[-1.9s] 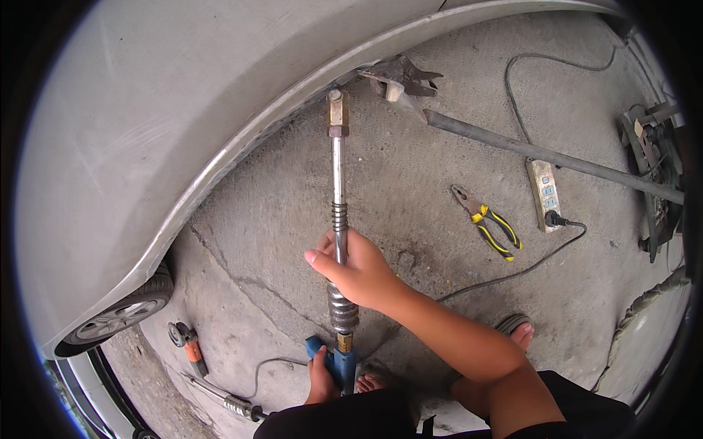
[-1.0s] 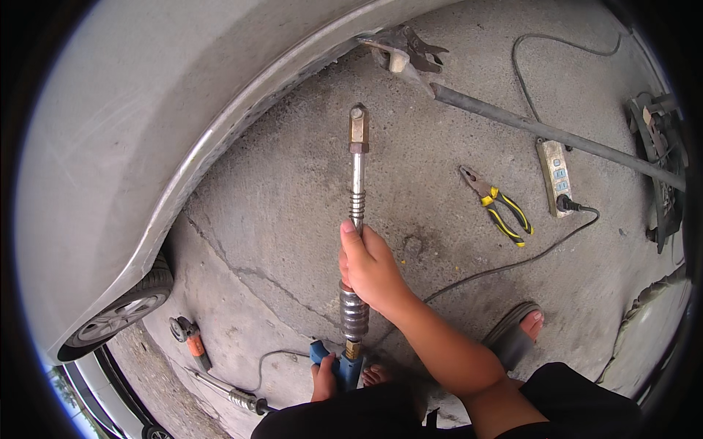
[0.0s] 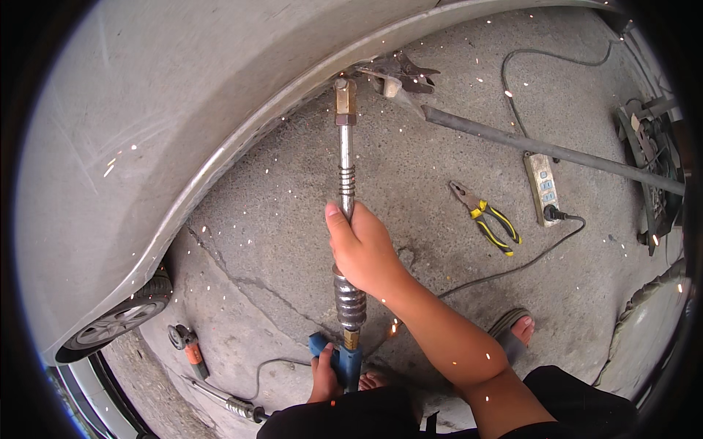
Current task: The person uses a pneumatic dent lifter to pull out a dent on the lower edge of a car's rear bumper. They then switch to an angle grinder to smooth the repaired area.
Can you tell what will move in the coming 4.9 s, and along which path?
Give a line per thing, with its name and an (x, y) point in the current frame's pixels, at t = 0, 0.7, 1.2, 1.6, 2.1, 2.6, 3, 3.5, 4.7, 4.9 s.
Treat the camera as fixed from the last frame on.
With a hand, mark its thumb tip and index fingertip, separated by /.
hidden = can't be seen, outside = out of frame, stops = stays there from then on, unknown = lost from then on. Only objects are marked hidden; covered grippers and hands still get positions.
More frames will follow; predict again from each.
slide-hammer dent puller with blue grip: (348, 261) (351, 260) (340, 263) (344, 268) (362, 276) (360, 291) (374, 273) (395, 254) (410, 251) (419, 233)
locking-pliers ground clamp with thick cable: (402, 74) (402, 74) (402, 74) (402, 74) (402, 74) (402, 74) (402, 74) (402, 74) (404, 73) (420, 61)
left hand: (328, 345)/(334, 349) (332, 345)/(337, 349) (327, 347)/(335, 348) (329, 348)/(333, 349) (327, 350)/(336, 352) (297, 352)/(299, 351) (342, 350)/(335, 355) (387, 347)/(376, 356) (416, 346)/(409, 353) (403, 337)/(390, 345)
right hand: (326, 213)/(335, 231) (316, 263)/(332, 267) (338, 186)/(348, 233) (338, 194)/(350, 232) (339, 222)/(363, 246) (342, 263)/(347, 285) (350, 245)/(361, 264) (360, 214)/(376, 229) (440, 89)/(439, 66) (462, 70)/(463, 49)

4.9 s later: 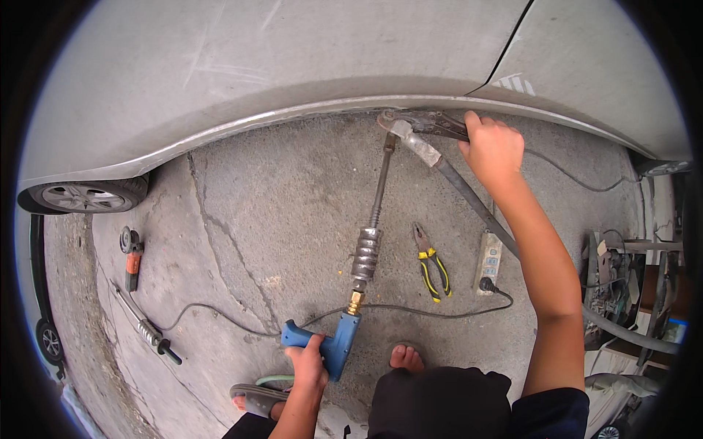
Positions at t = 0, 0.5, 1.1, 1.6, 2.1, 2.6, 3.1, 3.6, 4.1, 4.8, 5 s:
slide-hammer dent puller with blue grip: (367, 252) (358, 244) (355, 241) (361, 243) (354, 245) (365, 257) (364, 265) (363, 267) (373, 266) stops
locking-pliers ground clamp with thick cable: (431, 123) (422, 126) (427, 160) (460, 180) (469, 184) (469, 184) (469, 184) (469, 184) (467, 181) (382, 125) (382, 131)
left hand: (317, 330)/(303, 334) (309, 313)/(289, 319) (309, 312)/(290, 316) (312, 311)/(293, 316) (307, 312)/(294, 318) (321, 336)/(310, 336) (331, 343)/(322, 350) (334, 342)/(336, 348) (344, 346)/(346, 352) stops
right hand: (462, 143)/(471, 128) (469, 147)/(471, 136) (478, 181)/(476, 170) (463, 179)/(466, 173) (368, 180)/(381, 197) (360, 222)/(360, 228) (353, 242)/(353, 250) (349, 238)/(349, 247) (482, 193)/(479, 175) (398, 138)/(415, 129) (398, 141)/(415, 133)

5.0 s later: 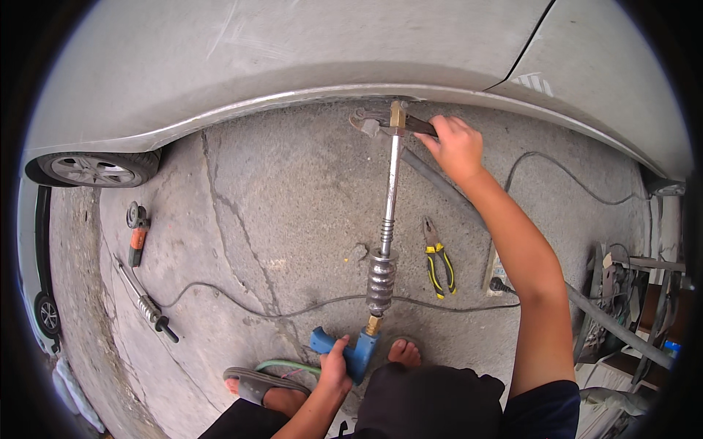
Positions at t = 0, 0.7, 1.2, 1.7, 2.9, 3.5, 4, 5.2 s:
locking-pliers ground clamp with thick cable: (404, 123) (404, 122) (388, 135) (381, 116) (384, 113) (384, 115) (380, 114) (388, 119)
right hand: (420, 135)/(436, 129) (415, 134)/(432, 130) (405, 150)/(422, 143) (400, 135)/(415, 130) (381, 134)/(400, 126) (385, 136)/(404, 130) (383, 135)/(401, 129) (368, 224)/(368, 238)

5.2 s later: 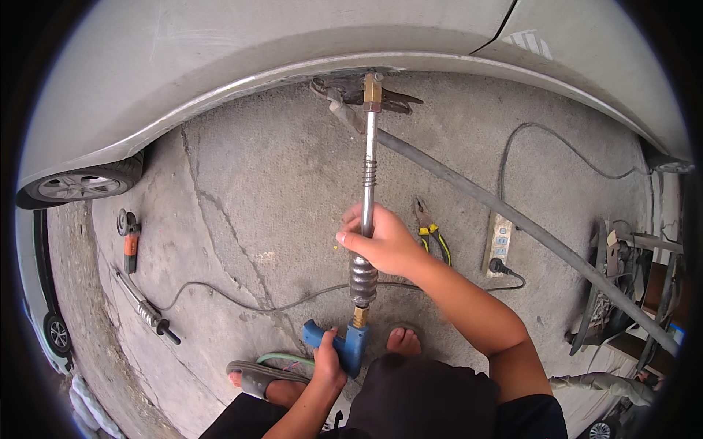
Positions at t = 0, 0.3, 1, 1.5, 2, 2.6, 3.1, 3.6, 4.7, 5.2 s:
slide-hammer dent puller with blue grip: (366, 244) (374, 239) (356, 242) (355, 240) (354, 243) (357, 240) (362, 247) (355, 241) (356, 233) (359, 245)
right hand: (351, 211)/(353, 225) (372, 155)/(372, 200) (344, 176)/(349, 201) (340, 176)/(346, 200) (322, 224)/(329, 230) (348, 179)/(355, 212) (347, 193)/(353, 215) (336, 186)/(345, 208) (321, 180)/(335, 192) (327, 234)/(338, 244)

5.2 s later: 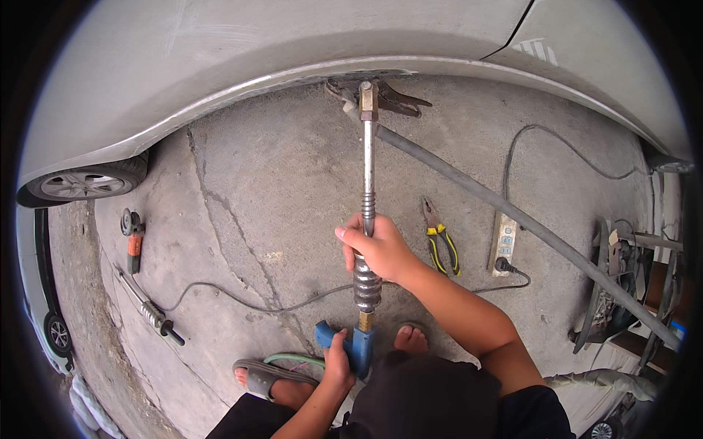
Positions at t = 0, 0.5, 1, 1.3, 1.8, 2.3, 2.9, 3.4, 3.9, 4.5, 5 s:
slide-hammer dent puller with blue grip: (368, 245) (368, 244) (368, 233) (367, 238) (369, 248) (370, 242) (380, 239) (380, 239) (380, 234) (374, 241) (379, 238)
right hand: (338, 233)/(349, 243) (338, 227)/(347, 234) (340, 184)/(351, 194) (338, 225)/(348, 231) (364, 185)/(368, 215) (354, 185)/(364, 211) (371, 179)/(379, 204) (368, 183)/(376, 205) (353, 200)/(363, 216) (377, 168)/(380, 204) (378, 177)/(382, 201)

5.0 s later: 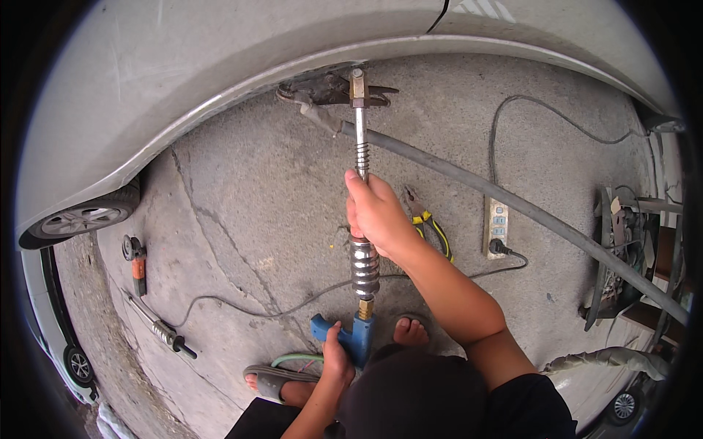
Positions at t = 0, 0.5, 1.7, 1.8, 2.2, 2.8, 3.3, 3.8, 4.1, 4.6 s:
right hand: (346, 174)/(354, 197) (340, 173)/(350, 195) (322, 178)/(336, 188) (328, 161)/(342, 171) (342, 175)/(346, 205) (358, 170)/(356, 202) (351, 162)/(350, 192) (348, 164)/(349, 193) (348, 165)/(350, 193) (337, 188)/(343, 195)

